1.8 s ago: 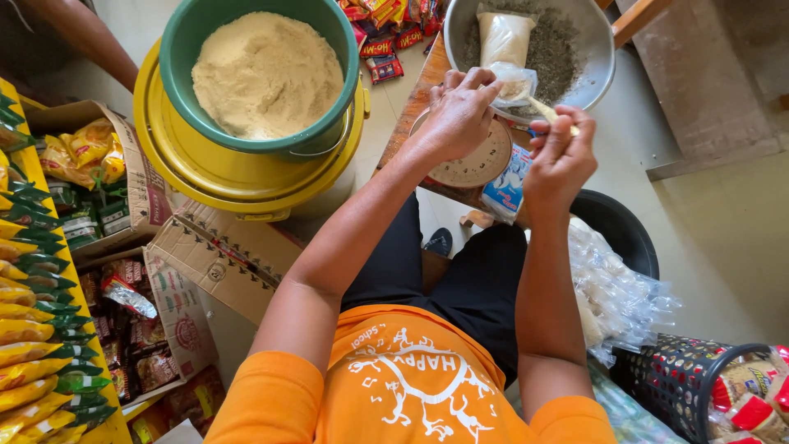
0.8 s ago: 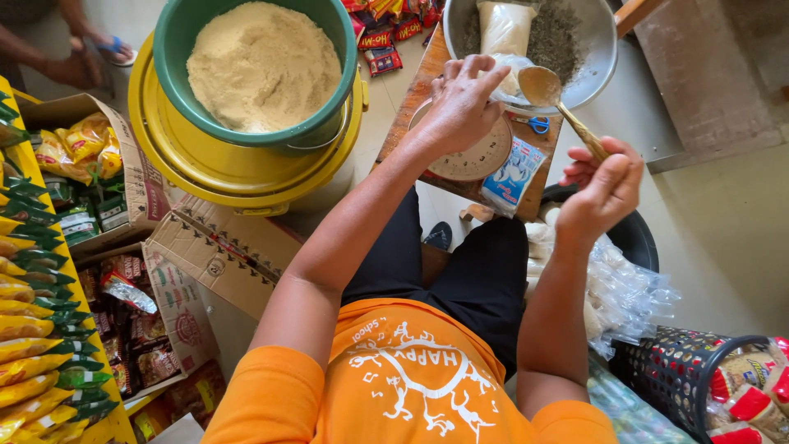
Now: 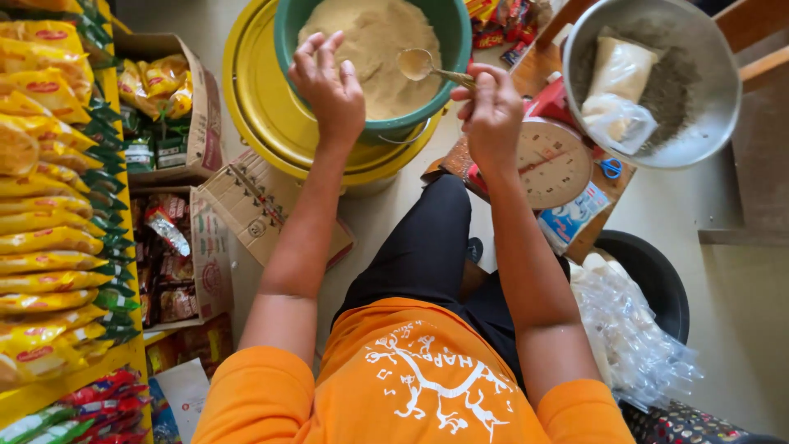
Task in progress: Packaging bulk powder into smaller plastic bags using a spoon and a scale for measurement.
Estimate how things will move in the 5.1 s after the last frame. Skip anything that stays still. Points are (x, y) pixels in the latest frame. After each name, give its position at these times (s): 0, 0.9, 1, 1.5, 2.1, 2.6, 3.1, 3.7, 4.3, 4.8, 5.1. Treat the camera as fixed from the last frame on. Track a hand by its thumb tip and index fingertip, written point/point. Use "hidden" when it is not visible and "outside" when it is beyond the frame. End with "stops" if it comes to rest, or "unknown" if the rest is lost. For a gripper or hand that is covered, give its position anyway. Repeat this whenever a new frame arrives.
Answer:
gold metal spoon: (449, 75) (416, 87) (417, 84) (439, 84) (483, 88) (645, 176) (687, 200) (671, 171) (661, 159) (662, 173) (670, 180)
left hand: (342, 62)/(336, 31) (346, 60)/(346, 36) (345, 60)/(347, 37) (346, 59)/(349, 37) (354, 64)/(353, 42) (485, 110)/(490, 90) (584, 129)/(578, 103) (611, 123)/(598, 124) (616, 113)/(605, 114) (619, 110)/(612, 110) (625, 100)/(611, 84)
right hand: (484, 75)/(469, 72) (439, 70)/(425, 75) (454, 72)/(440, 73) (486, 92)/(471, 86) (550, 107)/(530, 96) (725, 228)/(699, 207) (762, 263)/(735, 239) (724, 203)/(698, 193) (659, 191)/(655, 171) (664, 211)/(656, 192) (683, 237)/(678, 219)

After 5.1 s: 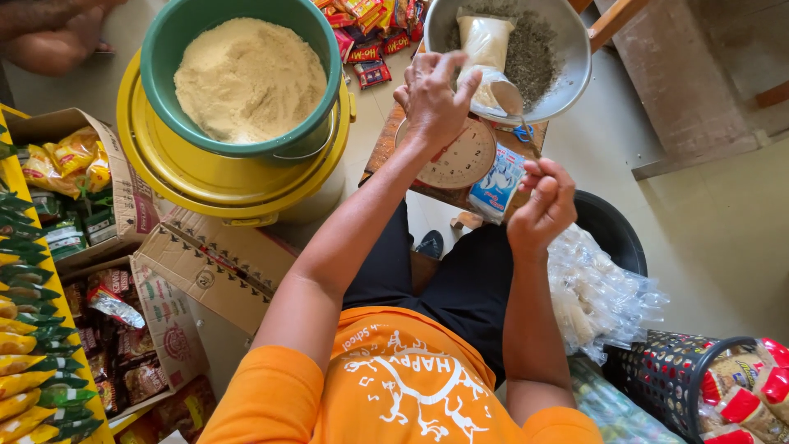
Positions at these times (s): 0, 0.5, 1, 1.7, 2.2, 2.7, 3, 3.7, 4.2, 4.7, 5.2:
gold metal spoon: (524, 131) (439, 113) (378, 108) (299, 101) (327, 89) (525, 137) (546, 138) (502, 118) (512, 116) (508, 120) (542, 130)
left hand: (477, 70)/(466, 59) (266, 77)/(235, 56) (241, 78)/(215, 58) (228, 80)/(211, 60) (234, 79)/(214, 60) (360, 96)/(358, 83) (465, 101)/(456, 89) (474, 96)/(470, 83) (494, 84)/(481, 66) (478, 74)/(470, 80) (403, 56)/(391, 39)
right hand: (549, 178)/(543, 163) (502, 143)/(484, 136) (269, 96)/(281, 107) (326, 83)/(316, 95) (388, 81)/(369, 88) (607, 161)/(573, 155) (615, 164)/(587, 161) (514, 132)/(509, 116) (525, 156)/(518, 141) (520, 156)/(512, 142) (590, 191)/(576, 176)

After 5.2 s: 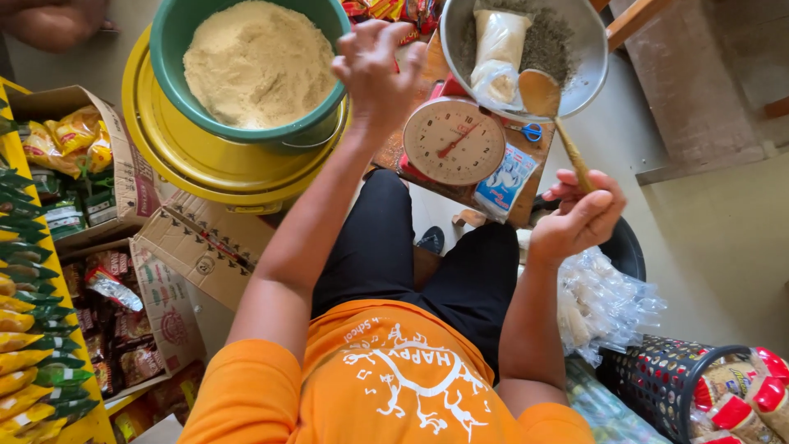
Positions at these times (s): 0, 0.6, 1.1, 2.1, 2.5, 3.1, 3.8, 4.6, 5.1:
gold metal spoon: (561, 131) (310, 67) (315, 73) (324, 82) (324, 83) (481, 114) (550, 124) (539, 106) (570, 117)
left hand: (421, 48)/(410, 30) (237, 71)/(228, 53) (234, 70)/(222, 49) (226, 70)/(221, 49) (228, 70)/(221, 48) (252, 72)/(238, 53) (491, 86)/(476, 86) (493, 109)/(496, 107) (375, 93)/(374, 83)
right hand: (606, 194)/(593, 179) (327, 71)/(320, 69) (283, 63)/(281, 74) (363, 79)/(351, 79) (371, 80)/(358, 80) (557, 130)/(530, 126) (602, 141)/(583, 139) (554, 137)/(547, 120) (622, 168)/(605, 148)

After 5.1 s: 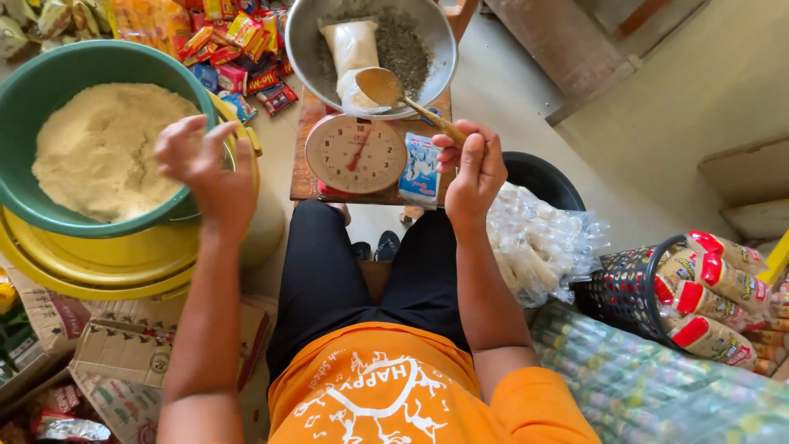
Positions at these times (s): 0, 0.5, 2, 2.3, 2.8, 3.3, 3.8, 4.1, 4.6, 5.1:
left hand: (242, 142)/(234, 133) (118, 168)/(95, 157) (251, 309)/(223, 263) (275, 273)/(254, 255) (356, 169)/(349, 146) (364, 101)/(352, 78) (361, 99)/(363, 90) (362, 100)/(362, 91) (357, 91)/(361, 79) (351, 93)/(358, 80)
right hand: (479, 139)/(460, 126) (153, 171)/(159, 160) (243, 289)/(213, 271) (324, 225)/(300, 232) (432, 86)/(423, 81) (406, 95)/(398, 94) (392, 104)/(386, 108) (387, 99)/(389, 101) (380, 93)/(387, 82) (398, 110)/(395, 80)

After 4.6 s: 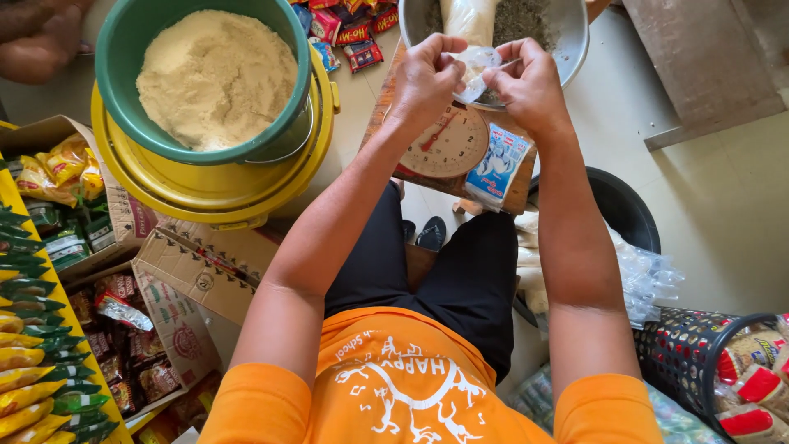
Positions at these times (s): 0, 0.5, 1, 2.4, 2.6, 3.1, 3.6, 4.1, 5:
gold metal spoon: hidden hidden hidden hidden hidden hidden hidden (251, 116) (275, 93)
left hand: (461, 63)/(469, 50) (453, 64)/(465, 51) (458, 86)/(476, 66) (453, 205)/(449, 170) (399, 188)/(386, 154) (141, 90)/(109, 74) (161, 88)/(137, 74) (159, 85)/(141, 73) (161, 85)/(146, 73)
right hand: (484, 71)/(495, 60) (500, 94)/(506, 60) (505, 93)/(490, 87) (498, 179)/(438, 162) (505, 168)/(458, 145) (257, 141)/(256, 105) (215, 116)/(237, 122) (254, 79)/(254, 94) (324, 79)/(310, 83)

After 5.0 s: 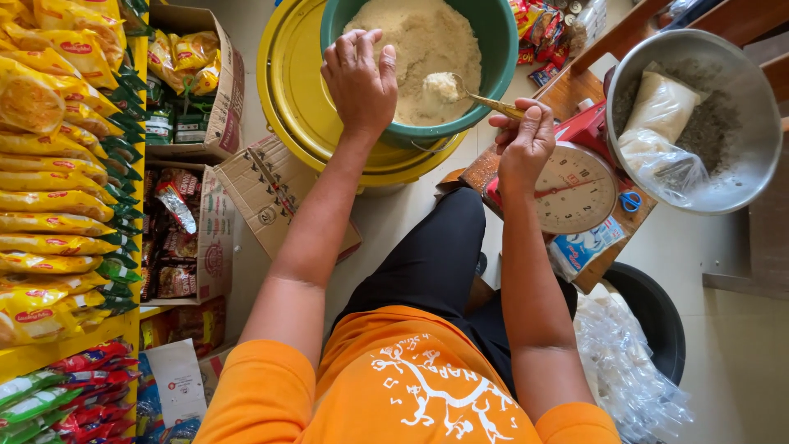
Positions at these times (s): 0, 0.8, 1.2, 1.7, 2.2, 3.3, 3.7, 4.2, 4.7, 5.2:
gold metal spoon: (481, 100) (521, 106) (694, 215) (744, 246) (750, 216) (757, 230) (575, 128) (479, 114) (469, 117) (470, 130)
left hand: (388, 48)/(380, 31) (389, 48)/(382, 36) (390, 49)/(385, 39) (529, 134)/(531, 120) (650, 174)/(653, 143) (524, 86)/(529, 54) (410, 76)/(406, 55) (413, 83)/(407, 64) stops
right hand: (535, 110)/(517, 106) (596, 131)/(568, 125) outside/(752, 254) outside outside/(779, 233) outside (624, 171)/(608, 148) (469, 147)/(475, 126) (456, 148)/(460, 127) (465, 159)/(469, 144)

